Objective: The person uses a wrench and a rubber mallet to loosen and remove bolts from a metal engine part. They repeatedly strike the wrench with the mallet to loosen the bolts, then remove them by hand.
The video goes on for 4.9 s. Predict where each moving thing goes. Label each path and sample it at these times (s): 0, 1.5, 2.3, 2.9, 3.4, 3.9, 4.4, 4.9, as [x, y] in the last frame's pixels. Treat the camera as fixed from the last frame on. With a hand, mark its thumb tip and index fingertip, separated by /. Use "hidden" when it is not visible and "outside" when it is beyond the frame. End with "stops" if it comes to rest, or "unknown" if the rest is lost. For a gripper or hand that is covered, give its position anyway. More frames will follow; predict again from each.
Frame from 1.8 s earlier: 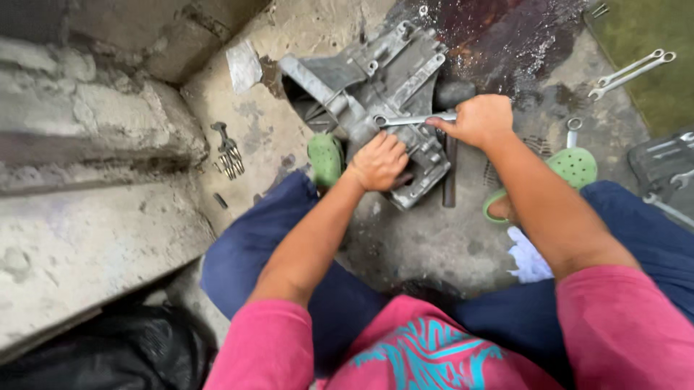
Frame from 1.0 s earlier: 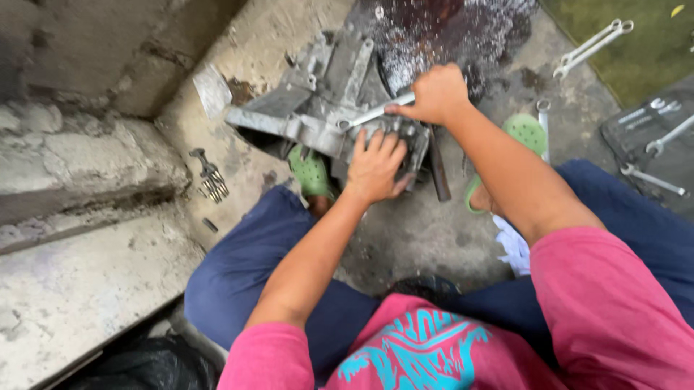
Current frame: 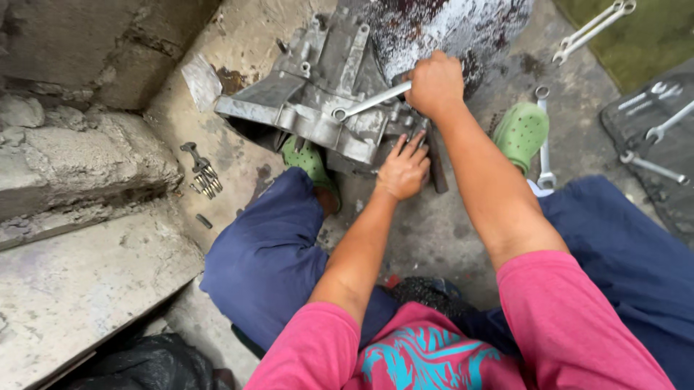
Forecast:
large silver combination wrench: [388, 94] [369, 149] [366, 152] [373, 150] [372, 151] [374, 154] [377, 156] [379, 156]
black rubber mallet: [434, 152] [434, 152] [434, 152] [434, 152] [434, 152] [398, 120] [462, 97] [478, 121]
gray metal gearbox housing: [325, 95] [302, 135] [287, 138] stops
left hand: [429, 170]/[426, 162] [403, 200]/[407, 189] [396, 166]/[382, 142] [401, 152]/[385, 150] [402, 159]/[386, 150] [398, 166]/[384, 150] [402, 164]/[387, 153] [394, 160]/[388, 153]
right hand: [408, 83]/[408, 82] [389, 150]/[397, 139] [390, 160]/[400, 148] [400, 151]/[421, 138] [395, 154]/[416, 144] [418, 155]/[437, 142] [508, 108]/[523, 75] [560, 129]/[558, 101]

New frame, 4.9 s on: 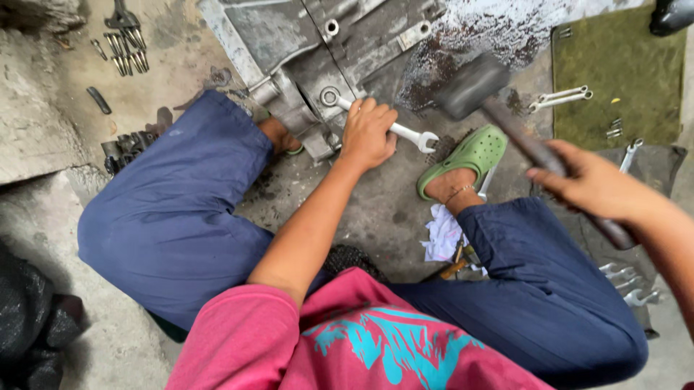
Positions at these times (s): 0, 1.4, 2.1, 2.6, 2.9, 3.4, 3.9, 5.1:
large silver combination wrench: [382, 121] [377, 114] [383, 101] [375, 113] [376, 110] [380, 105] [379, 115] [375, 123]
black rubber mallet: [520, 136] [515, 148] [520, 152] [545, 117] [493, 153] [526, 135] [557, 112] [610, 110]
left hand: [393, 133]/[393, 122] [401, 126]/[386, 123] [402, 114]/[394, 107] [397, 127]/[387, 121] [399, 126]/[387, 118] [406, 123]/[392, 112] [401, 125]/[387, 122] [389, 127]/[387, 128]
right hand: [548, 171]/[554, 149] [514, 194]/[514, 172] [523, 201]/[528, 180] [543, 170]/[548, 145] [498, 190]/[500, 173] [529, 176]/[529, 162] [542, 167]/[552, 145] [571, 149]/[595, 128]

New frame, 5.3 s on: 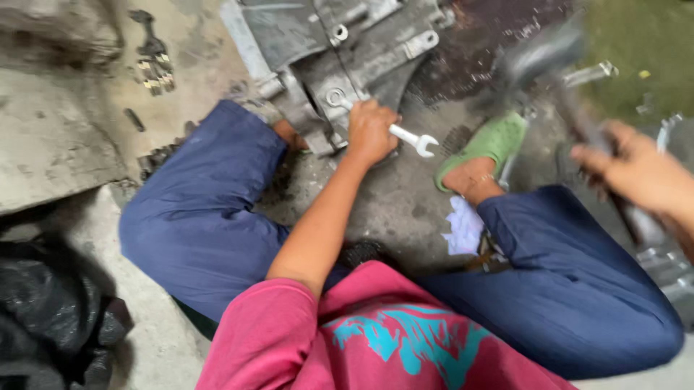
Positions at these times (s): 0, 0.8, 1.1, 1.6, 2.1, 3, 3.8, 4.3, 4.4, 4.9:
large silver combination wrench: [384, 124] [378, 129] [375, 131] [371, 144] [394, 103] [396, 87] [388, 96] [384, 106] [383, 107] [386, 122]
black rubber mallet: [580, 121] [556, 135] [497, 186] [505, 186] [575, 145] [553, 124] [536, 131] [536, 135] [563, 102] [576, 59]
left hand: [394, 135]/[398, 127] [390, 138]/[392, 133] [385, 139]/[387, 131] [391, 140]/[378, 146] [412, 106]/[399, 105] [413, 92]/[401, 84] [413, 110]/[393, 106] [404, 119]/[390, 114] [403, 118]/[391, 114] [397, 124]/[395, 122]
right hand: [580, 156]/[599, 137] [551, 177]/[565, 159] [524, 211]/[535, 182] [514, 223]/[519, 207] [565, 195]/[569, 184] [544, 168]/[547, 150] [527, 179]/[531, 163] [552, 176]/[548, 160] [572, 142]/[572, 128] [592, 127]/[601, 101]

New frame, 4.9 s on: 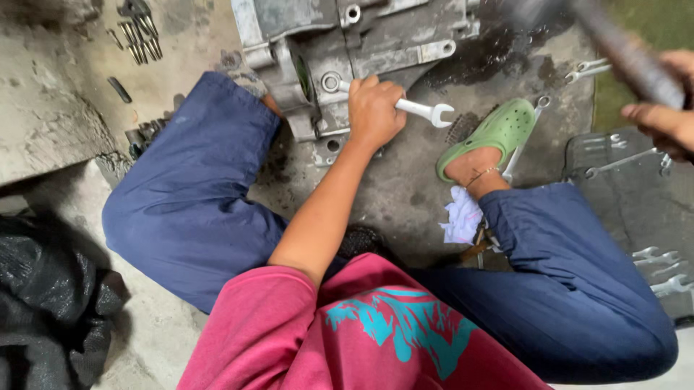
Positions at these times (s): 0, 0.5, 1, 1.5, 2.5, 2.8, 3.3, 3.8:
large silver combination wrench: [389, 101] [394, 127] [383, 110] [384, 105] [394, 93] [397, 82] [383, 86] [384, 90]
black rubber mallet: [607, 38] [593, 93] [536, 147] [469, 124] [475, 82] [485, 67] [471, 77] [467, 75]
left hand: [402, 104]/[400, 101] [415, 120]/[396, 128] [417, 116]/[390, 119] [413, 113]/[385, 114] [413, 111]/[401, 96] [423, 106]/[404, 89] [402, 77]/[389, 74] [363, 85]/[329, 59]
right hand: [614, 117]/[628, 88] [592, 153]/[609, 126] [530, 195]/[530, 169] [464, 159]/[468, 151] [433, 117]/[454, 108] [442, 98]/[463, 93] [423, 109]/[448, 105] [422, 108]/[446, 103]

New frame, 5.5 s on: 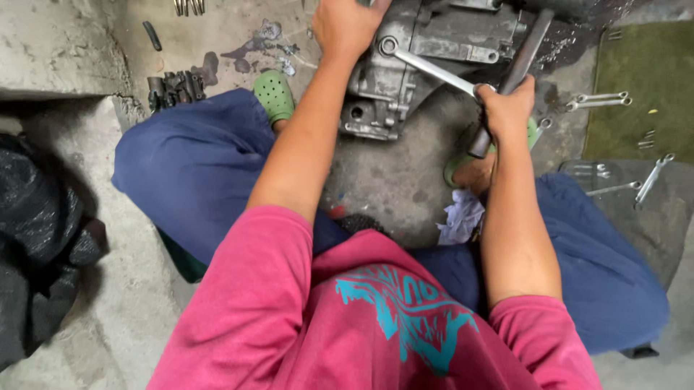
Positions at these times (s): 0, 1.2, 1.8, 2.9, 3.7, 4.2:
large silver combination wrench: [438, 71] [455, 59] [450, 71] [428, 105] [430, 104] [424, 106]
black rubber mallet: [523, 63] [536, 28] [528, 56] [498, 100] [495, 94] [484, 104]
gray metal gearbox housing: [421, 46] [354, 35] [364, 30] [387, 29] stops
left hand: outside [384, 13]/[349, 18] [386, 18]/[351, 22] [419, 91]/[441, 117] [418, 90]/[440, 117] [406, 87]/[432, 98]
right hand: [480, 82]/[511, 72] [503, 70]/[513, 69] [496, 86]/[509, 85] [468, 135]/[478, 134] [464, 135]/[479, 133] [461, 140]/[478, 135]

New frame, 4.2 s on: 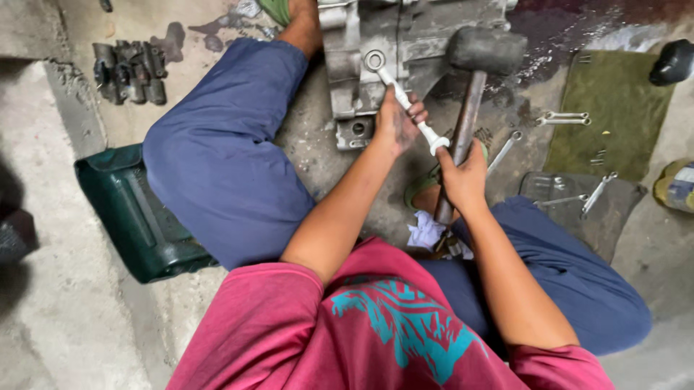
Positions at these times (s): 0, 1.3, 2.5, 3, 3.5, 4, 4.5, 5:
black rubber mallet: [468, 110] [489, 185] [439, 91] [431, 86] [425, 82] [521, 161] [562, 163] [576, 186]
left hand: [391, 82]/[416, 97] [384, 71]/[401, 104] [387, 70]/[404, 96] [424, 95]/[411, 94] [424, 94]/[412, 91] [391, 73]/[405, 94] [388, 81]/[400, 102] [393, 86]/[399, 104]
right hand: [442, 145]/[459, 141] [488, 224]/[503, 191] [452, 138]/[456, 90] [455, 131]/[453, 85] [451, 126]/[444, 84] [526, 194]/[539, 154] [542, 200]/[562, 162] [545, 220]/[574, 189]

